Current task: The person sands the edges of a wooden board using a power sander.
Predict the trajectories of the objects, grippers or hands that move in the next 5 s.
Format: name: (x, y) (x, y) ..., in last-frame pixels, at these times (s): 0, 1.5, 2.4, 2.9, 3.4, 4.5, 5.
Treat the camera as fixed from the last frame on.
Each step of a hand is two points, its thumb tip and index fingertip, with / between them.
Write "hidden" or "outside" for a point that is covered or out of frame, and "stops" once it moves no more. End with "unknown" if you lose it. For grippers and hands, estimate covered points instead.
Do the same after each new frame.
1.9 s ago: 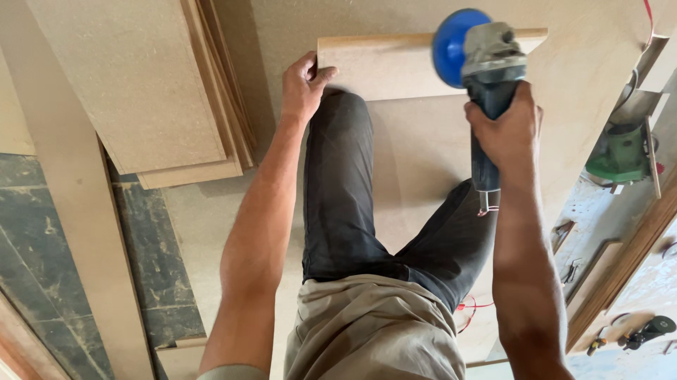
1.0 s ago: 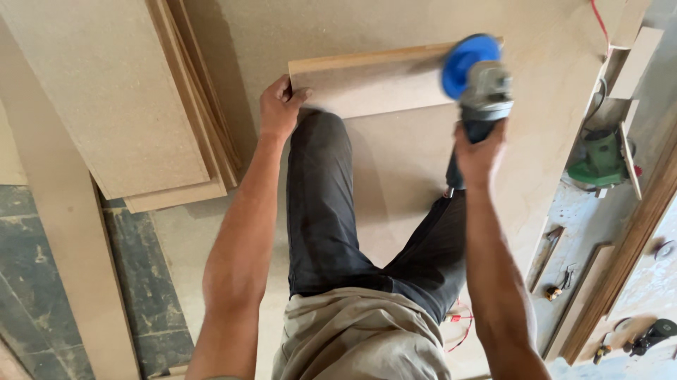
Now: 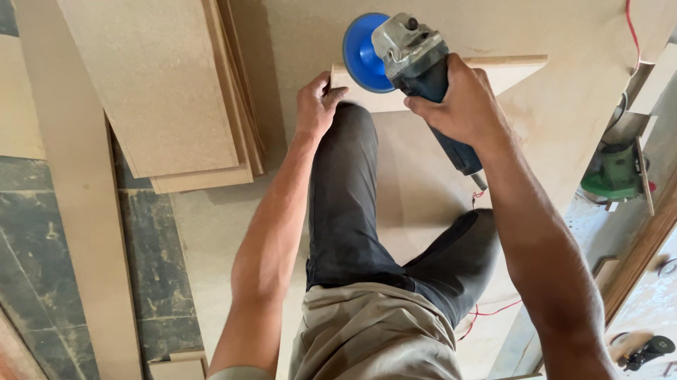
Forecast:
small rectangular wooden board: (497, 76) (412, 81) (400, 73) (373, 78) (405, 72) outside outside
power sander with blue disc: (421, 76) (512, 109) (525, 107) (440, 109) (569, 147) outside (643, 146)
left hand: (346, 86)/(341, 77) (329, 87)/(326, 75) (318, 77)/(314, 66) (316, 78)/(311, 67) (328, 71)/(316, 53) outside outside
right hand: (410, 103)/(438, 74) (485, 132)/(521, 107) (496, 123)/(534, 113) (432, 133)/(461, 115) (547, 149)/(568, 146) (670, 204)/outside (619, 141)/(636, 127)

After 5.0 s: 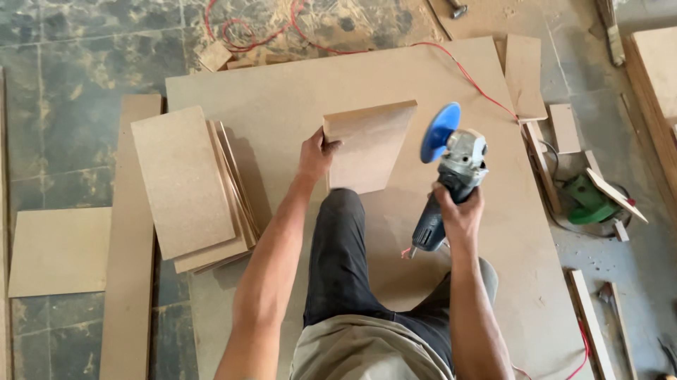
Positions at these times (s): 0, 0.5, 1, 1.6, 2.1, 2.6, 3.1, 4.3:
small rectangular wooden board: (366, 146) (345, 169) (348, 155) (350, 141) (342, 160) (353, 134) (346, 148) (343, 154)
power sander with blue disc: (455, 177) (371, 155) (391, 145) (409, 142) (364, 143) (447, 130) (390, 139) (373, 139)
left hand: (338, 140)/(331, 128) (329, 140)/(328, 134) (332, 138)/(326, 130) (331, 133)/(321, 131) (327, 136)/(321, 131) (326, 135)/(319, 126) (328, 133)/(321, 126) (323, 133)/(318, 127)
right hand: (437, 181)/(447, 171) (362, 176)/(389, 155) (384, 168)/(410, 152) (395, 162)/(422, 149) (359, 163)/(384, 146) (427, 147)/(454, 134) (379, 159)/(406, 142) (367, 160)/(391, 142)

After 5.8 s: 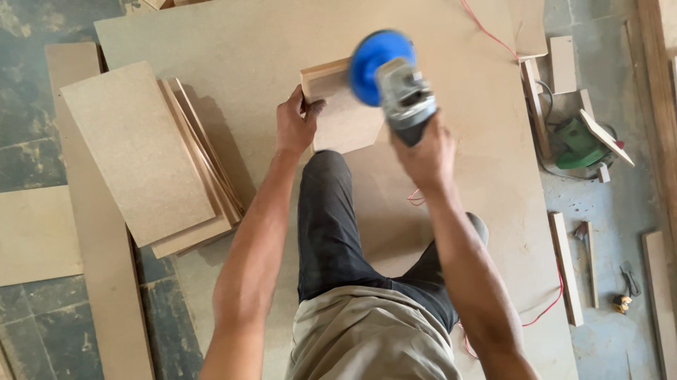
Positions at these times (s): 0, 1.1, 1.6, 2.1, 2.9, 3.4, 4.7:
small rectangular wooden board: (344, 111) (345, 123) (364, 95) (352, 113) (362, 105) (364, 101) (369, 103)
power sander with blue disc: (407, 108) (370, 103) (469, 97) (397, 107) (434, 107) (458, 111) (487, 115)
left hand: (322, 102)/(314, 93) (333, 92)/(326, 83) (332, 94)/(326, 87) (336, 96)/(322, 97) (335, 102)/(326, 98) stops
right hand: (393, 128)/(422, 108) (367, 125)/(393, 95) (444, 112)/(474, 99) (386, 125)/(417, 103) (416, 121)/(445, 107) (433, 123)/(464, 108) (459, 132)/(486, 122)

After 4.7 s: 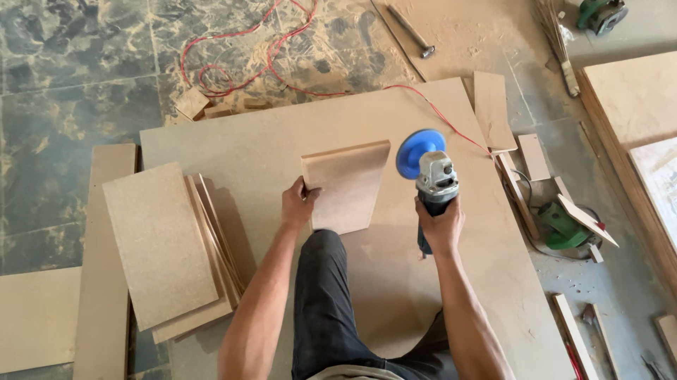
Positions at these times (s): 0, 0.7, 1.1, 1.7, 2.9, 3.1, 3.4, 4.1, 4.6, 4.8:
small rectangular wooden board: (345, 187) (342, 213) (344, 198) (344, 185) (346, 182) (344, 185) (340, 202) (341, 184) (337, 191) (340, 204)
power sander with blue disc: (436, 185) (363, 194) (400, 188) (420, 180) (450, 180) (426, 186) (372, 192) (431, 182) (393, 182) (365, 185)
right hand: (416, 200)/(437, 191) (363, 219)/(386, 196) (395, 209)/(421, 190) (408, 202)/(434, 183) (429, 196)/(453, 184) (410, 203)/(435, 189) (369, 215)/(390, 192) (414, 199)/(440, 184) (386, 205)/(411, 185) (364, 209)/(387, 189)

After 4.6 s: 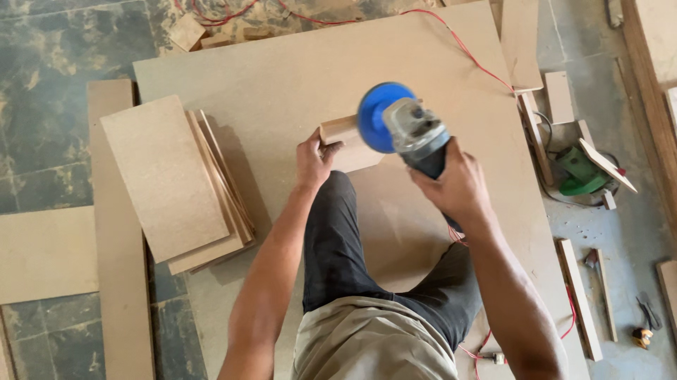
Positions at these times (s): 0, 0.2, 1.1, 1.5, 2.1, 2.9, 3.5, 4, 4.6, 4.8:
small rectangular wooden board: (353, 146) (355, 161) (365, 136) (363, 142) (356, 161) (364, 136) (355, 159) (351, 157) (362, 142) (351, 150)
power sander with blue disc: (421, 142) (390, 143) (492, 128) (454, 127) (385, 139) (493, 120) (392, 129) (402, 130) (485, 128) (423, 129)
right hand: (412, 168)/(441, 147) (387, 171)/(414, 150) (470, 143)/(500, 130) (434, 153)/(457, 126) (386, 168)/(413, 142) (475, 140)/(499, 121) (394, 160)/(412, 127) (407, 162)/(426, 127) (472, 155)/(494, 126) (427, 164)/(446, 131)

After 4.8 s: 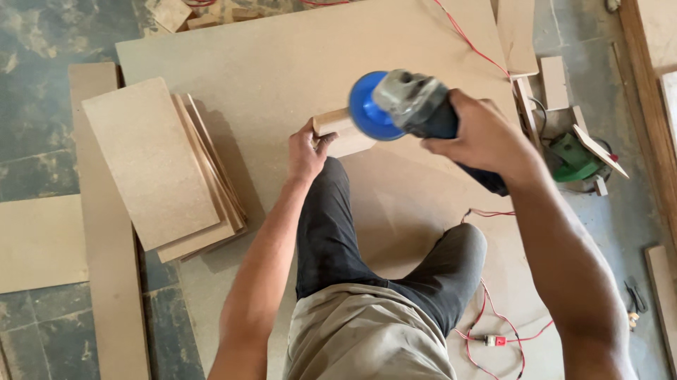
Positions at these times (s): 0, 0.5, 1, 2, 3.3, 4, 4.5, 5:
small rectangular wooden board: (347, 132) (352, 127) (356, 125) (378, 105) (340, 134) (344, 144) (338, 133) (345, 126)
power sander with blue disc: (423, 111) (446, 103) (472, 133) (359, 137) (396, 134) (382, 106) (398, 100) (453, 98)
left hand: (337, 133)/(328, 124) (334, 131)/(325, 124) (330, 128)/(319, 120) (320, 128)/(314, 117) (320, 130)/(312, 120) (326, 129)/(314, 125) stops
right hand: (427, 147)/(447, 112) (449, 137)/(467, 103) (463, 136)/(466, 134) (359, 163)/(383, 137) (384, 155)/(410, 134) (383, 136)/(408, 105) (398, 130)/(422, 99) (443, 122)/(465, 96)

